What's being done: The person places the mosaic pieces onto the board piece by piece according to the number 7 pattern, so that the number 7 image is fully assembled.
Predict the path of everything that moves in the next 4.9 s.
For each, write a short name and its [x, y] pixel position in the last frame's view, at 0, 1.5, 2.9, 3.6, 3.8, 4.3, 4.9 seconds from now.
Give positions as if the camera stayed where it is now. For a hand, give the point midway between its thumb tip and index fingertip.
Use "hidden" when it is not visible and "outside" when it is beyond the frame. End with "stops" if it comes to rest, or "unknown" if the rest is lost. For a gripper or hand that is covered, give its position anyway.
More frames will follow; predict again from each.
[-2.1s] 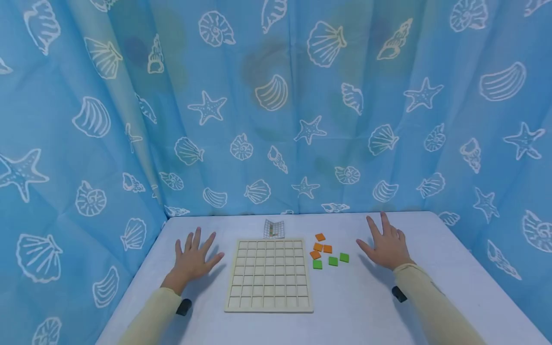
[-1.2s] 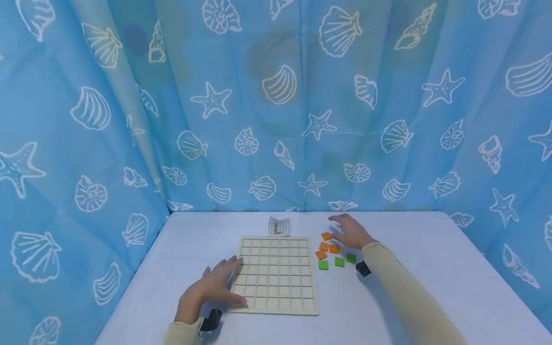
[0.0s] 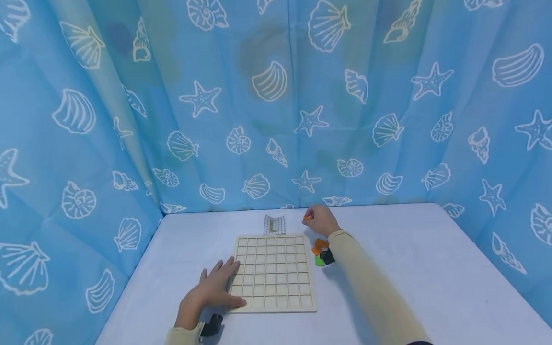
orange square tile: [306, 218] [261, 250] stops
green square tile: [319, 261] [319, 261] [319, 261] [319, 259] [319, 258] [319, 250] [283, 243]
right hand: [307, 219] [266, 246] [308, 249] [319, 259] [319, 258] [317, 249] [284, 240]

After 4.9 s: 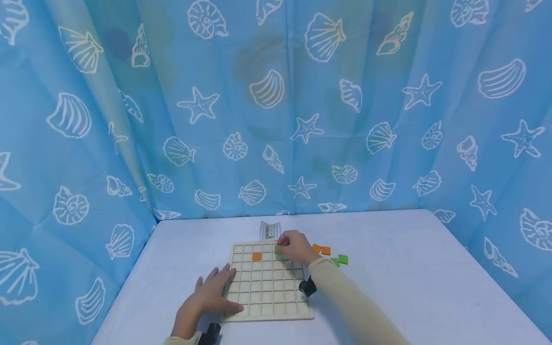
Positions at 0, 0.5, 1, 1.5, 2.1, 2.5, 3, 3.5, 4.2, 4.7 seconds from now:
green square tile: [279, 249] [256, 261] stops
orange square tile: [326, 250] [326, 250] [326, 250] [326, 250] [326, 250] [326, 250] [327, 248] [319, 234] [259, 263] [255, 274]
right hand: [281, 246] [262, 256] [262, 260] [263, 259] [303, 241] [324, 244] [327, 246] [318, 232] [264, 259] [261, 270]

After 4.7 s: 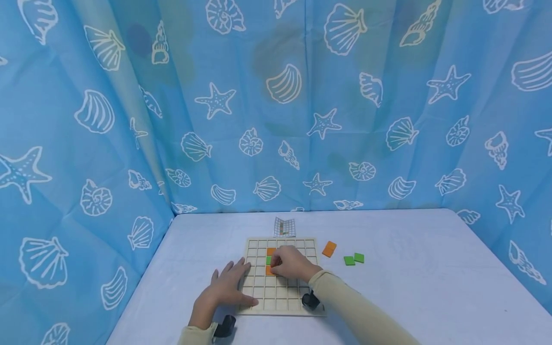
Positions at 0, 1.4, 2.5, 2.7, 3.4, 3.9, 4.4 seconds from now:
green square tile: [359, 258] [359, 258] [360, 254] [361, 245] [295, 261] [269, 277] [270, 280]
right hand: [275, 266] [342, 246] [358, 252] [356, 244] [297, 258] [274, 270] [275, 276]

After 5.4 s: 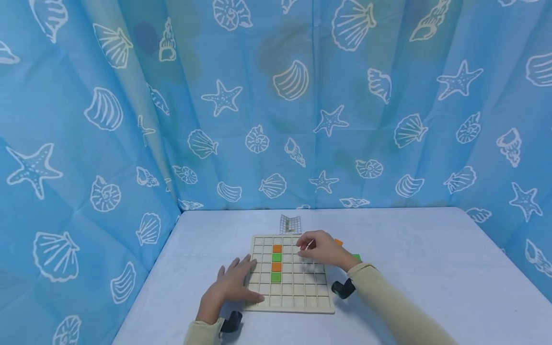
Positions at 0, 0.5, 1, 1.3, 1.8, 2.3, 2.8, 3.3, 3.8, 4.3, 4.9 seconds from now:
orange square tile: [333, 250] [333, 250] [334, 251] [336, 254] [335, 255] [320, 248] [279, 277] [274, 288] stops
right hand: [301, 247] [332, 246] [334, 250] [335, 253] [335, 252] [317, 246] [282, 271] [280, 283] [280, 284] [281, 281] [311, 257]

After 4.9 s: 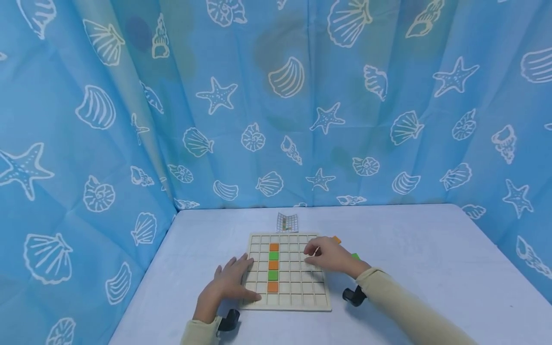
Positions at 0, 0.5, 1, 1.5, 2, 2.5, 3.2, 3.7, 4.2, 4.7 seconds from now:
green square tile: [355, 256] [355, 256] [353, 256] [358, 256] [338, 253] [307, 255] [284, 287] stops
right hand: [308, 255] [338, 247] [351, 255] [357, 255] [338, 251] [308, 253] [291, 281] [288, 283] [286, 283] [288, 273]

